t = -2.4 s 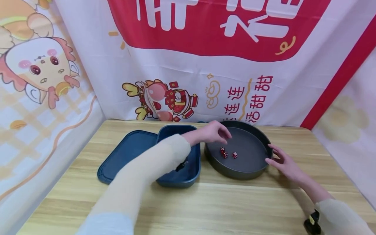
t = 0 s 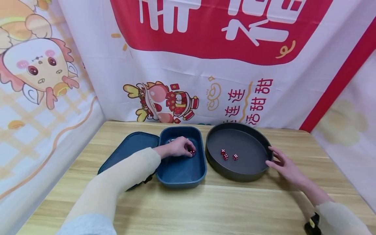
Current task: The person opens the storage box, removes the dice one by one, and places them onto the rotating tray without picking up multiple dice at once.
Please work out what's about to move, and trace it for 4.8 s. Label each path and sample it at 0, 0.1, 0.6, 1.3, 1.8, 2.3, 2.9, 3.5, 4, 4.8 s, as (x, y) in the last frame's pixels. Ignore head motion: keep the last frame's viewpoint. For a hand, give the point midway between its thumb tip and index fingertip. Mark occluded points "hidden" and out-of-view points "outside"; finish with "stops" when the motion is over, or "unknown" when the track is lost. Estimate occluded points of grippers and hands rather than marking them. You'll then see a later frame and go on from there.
red die with white pips: (193, 152) (193, 151) (194, 142) (217, 137) (229, 142) (230, 143) (232, 149) stops
left hand: (192, 152) (192, 152) (192, 143) (215, 139) (227, 142) (228, 144) (229, 147) (217, 136) (192, 135) (187, 144)

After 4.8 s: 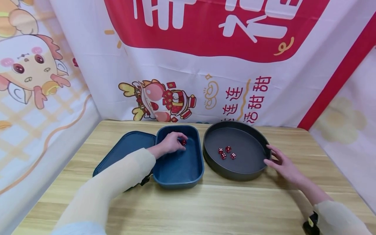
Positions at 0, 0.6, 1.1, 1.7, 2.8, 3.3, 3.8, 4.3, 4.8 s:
red die with white pips: (184, 142) (186, 147) (187, 145) (198, 130) (221, 142) (221, 146) stops
left hand: (184, 143) (185, 147) (185, 145) (196, 130) (219, 141) (219, 142) (214, 137) (193, 129) (178, 129)

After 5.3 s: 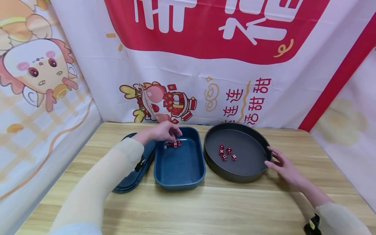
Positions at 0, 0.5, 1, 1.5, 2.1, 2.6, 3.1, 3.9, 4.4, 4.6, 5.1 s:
red die with white pips: (175, 145) (175, 145) (178, 146) (180, 148) (182, 137) (199, 134) (215, 134) (227, 143) (227, 147) stops
left hand: (176, 138) (175, 143) (176, 146) (180, 148) (181, 137) (198, 134) (214, 134) (225, 142) (226, 141) (224, 139) (206, 136)

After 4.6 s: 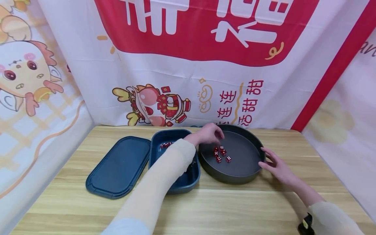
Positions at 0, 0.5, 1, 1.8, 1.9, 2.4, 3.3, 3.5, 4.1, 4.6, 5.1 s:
red die with white pips: (177, 144) (177, 144) (177, 144) (176, 143) (176, 143) (176, 145) (178, 146) (180, 143) (201, 143) (221, 148) (233, 155)
left hand: (219, 140) (201, 138) (178, 139) (175, 143) (175, 143) (176, 145) (177, 146) (179, 144) (199, 142) (220, 148) (230, 155)

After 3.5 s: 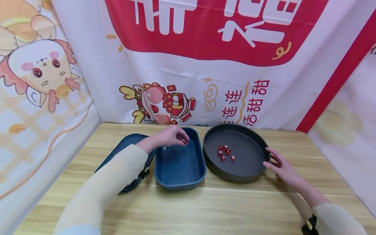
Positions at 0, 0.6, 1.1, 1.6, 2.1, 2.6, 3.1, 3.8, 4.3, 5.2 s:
red die with white pips: (185, 142) (206, 141) (226, 147) (238, 154) (238, 161) stops
left hand: (184, 142) (204, 141) (225, 147) (235, 155) (237, 159) (227, 151) (198, 142) (177, 141) (175, 142) (175, 145)

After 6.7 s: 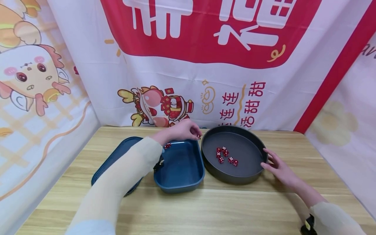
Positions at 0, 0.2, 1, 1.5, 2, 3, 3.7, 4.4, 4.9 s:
red die with white pips: (199, 136) (205, 135) (216, 141) (215, 148) (214, 152) stops
left hand: (198, 136) (205, 135) (214, 141) (213, 148) (210, 143) (173, 142) (170, 145) (171, 148) (172, 150)

